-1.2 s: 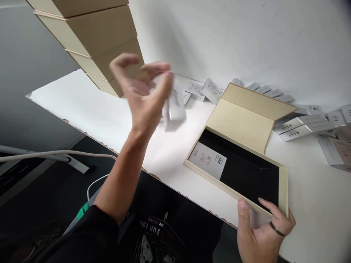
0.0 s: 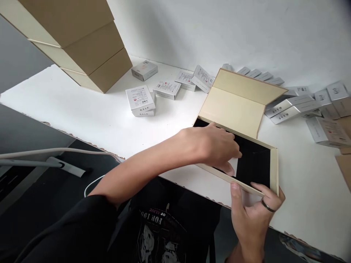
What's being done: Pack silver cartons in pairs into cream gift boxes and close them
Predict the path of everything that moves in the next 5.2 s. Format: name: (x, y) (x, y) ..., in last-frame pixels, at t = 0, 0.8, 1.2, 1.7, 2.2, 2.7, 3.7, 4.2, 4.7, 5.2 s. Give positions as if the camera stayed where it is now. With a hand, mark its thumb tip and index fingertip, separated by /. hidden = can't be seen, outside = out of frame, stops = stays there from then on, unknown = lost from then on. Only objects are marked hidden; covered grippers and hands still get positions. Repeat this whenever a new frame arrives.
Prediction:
cream gift box: (237, 146) (238, 148) (234, 150) (229, 152) (230, 149) (234, 149) (226, 147) (225, 146) (224, 140) (226, 138)
silver carton: (226, 161) (215, 160) (212, 158) (203, 154) (203, 154) (203, 154) (203, 154) (203, 154) (203, 154) (212, 158)
silver carton: (140, 99) (140, 99) (140, 99) (140, 99) (124, 80) (208, 142) (239, 168) (239, 168) hidden hidden
silver carton: (144, 112) (144, 112) (144, 112) (144, 112) (144, 112) (144, 112) (147, 102) (166, 120) (277, 175) (253, 169)
left hand: (234, 173)/(239, 160) (213, 174)/(236, 156) (215, 178)/(227, 159) (162, 100)/(138, 92) (114, 61)/(140, 65) (202, 158)/(213, 142) (159, 114)/(138, 102) (166, 133)/(161, 112) (271, 208)/(268, 174) (219, 179)/(223, 149)
right hand: (229, 184)/(251, 185) (239, 189)/(260, 190) (237, 189)/(260, 191) (230, 189)/(257, 194) (228, 186)/(254, 190) (233, 187)/(254, 188) (239, 188)/(272, 185) (235, 187)/(268, 186) (240, 190)/(271, 187) (231, 181)/(232, 160)

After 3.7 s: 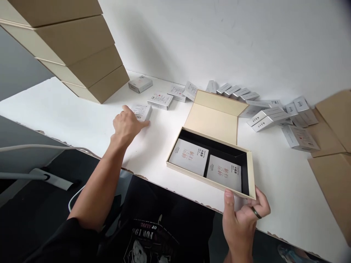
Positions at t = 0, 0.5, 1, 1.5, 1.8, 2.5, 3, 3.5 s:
cream gift box: (213, 153) (213, 152) (211, 147) (212, 145) (212, 145) (212, 145) (215, 151) (219, 164)
silver carton: (189, 156) (189, 156) (189, 156) (199, 163) (199, 163) (198, 165) (184, 159) hidden
silver carton: (141, 113) (157, 129) (245, 174) (229, 170) (222, 171) (224, 173) (221, 173) hidden
left hand: (152, 124)/(134, 113) (158, 141)/(153, 122) (246, 205)/(244, 175) (205, 183)/(210, 155) (205, 184)/(209, 154) (201, 187)/(207, 168) (193, 212)/(192, 181) (113, 238)/(131, 199)
right hand: (225, 191)/(253, 187) (221, 191)/(251, 188) (225, 193)/(252, 188) (216, 184)/(217, 164) (214, 186)/(212, 171) (213, 189)/(216, 181) (212, 104)/(213, 96) (234, 185)/(213, 170)

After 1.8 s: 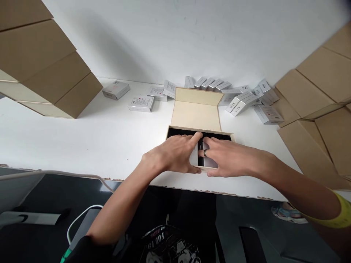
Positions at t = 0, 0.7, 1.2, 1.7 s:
cream gift box: (200, 136) (200, 136) (204, 141) (209, 152)
silver carton: (191, 155) (190, 158) (176, 154) hidden
left hand: (200, 172)/(198, 145) (197, 176)/(199, 159) (193, 199)/(186, 172) (119, 247)/(130, 205)
right hand: (208, 173)/(204, 160) (208, 175)/(209, 168) (192, 99)/(192, 91) (222, 166)/(203, 157)

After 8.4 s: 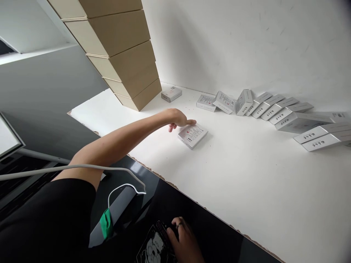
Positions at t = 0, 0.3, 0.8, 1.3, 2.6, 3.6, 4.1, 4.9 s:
silver carton: (172, 94) (175, 92) (175, 91) (173, 108) (177, 113) (211, 138) (221, 153) (222, 144)
right hand: (171, 230)/(170, 228) (175, 226)/(175, 225) (174, 226)/(174, 225) (173, 228)/(172, 228) (171, 228)/(170, 226) (213, 187)/(210, 178) (217, 182)/(207, 180) (211, 186)/(208, 182)

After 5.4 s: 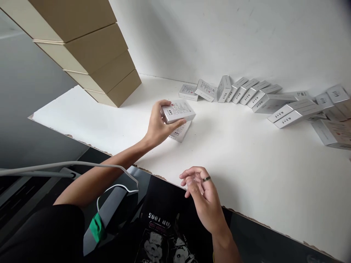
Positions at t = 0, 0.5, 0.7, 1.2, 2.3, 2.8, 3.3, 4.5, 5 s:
silver carton: (182, 132) (182, 132) (186, 135) (166, 116) (164, 119) (160, 123) stops
silver carton: (178, 112) (183, 122) (185, 123) (164, 108) (159, 111) (156, 113) stops
silver carton: (290, 109) (290, 109) (290, 109) (290, 109) (289, 109) (260, 129) (225, 164) (190, 150) (177, 151)
silver carton: (296, 117) (296, 117) (296, 117) (296, 117) (296, 118) (269, 141) (248, 179) (212, 154) (217, 158)
left hand: (185, 123)/(171, 105) (187, 142)/(174, 126) (187, 141)/(177, 126) (167, 123)/(155, 112) (162, 125)/(147, 114) unknown
right hand: (187, 178)/(182, 177) (180, 183)/(176, 185) (180, 186)/(176, 188) (196, 187)/(191, 187) (273, 112)/(314, 96) (262, 131)/(276, 122) (271, 169)/(226, 134) (210, 173)/(206, 139) (235, 152)/(216, 130)

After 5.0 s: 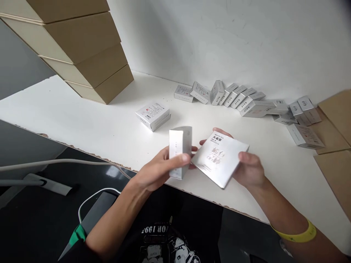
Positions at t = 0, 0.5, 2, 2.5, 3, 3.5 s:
silver carton: (180, 151) (150, 99) (151, 110) stops
silver carton: (220, 158) (222, 158) (190, 152) (185, 145) (136, 98) (152, 99)
left hand: (195, 155)/(197, 145) (162, 114)/(145, 91) (188, 149)/(197, 149) (185, 157)/(179, 147) (196, 210)/(191, 184) (199, 202)/(193, 181)
right hand: (235, 152)/(214, 131) (241, 138)/(214, 136) (210, 150)/(210, 134) (191, 135)/(193, 128) (142, 120)/(147, 115) (144, 113)/(165, 91)

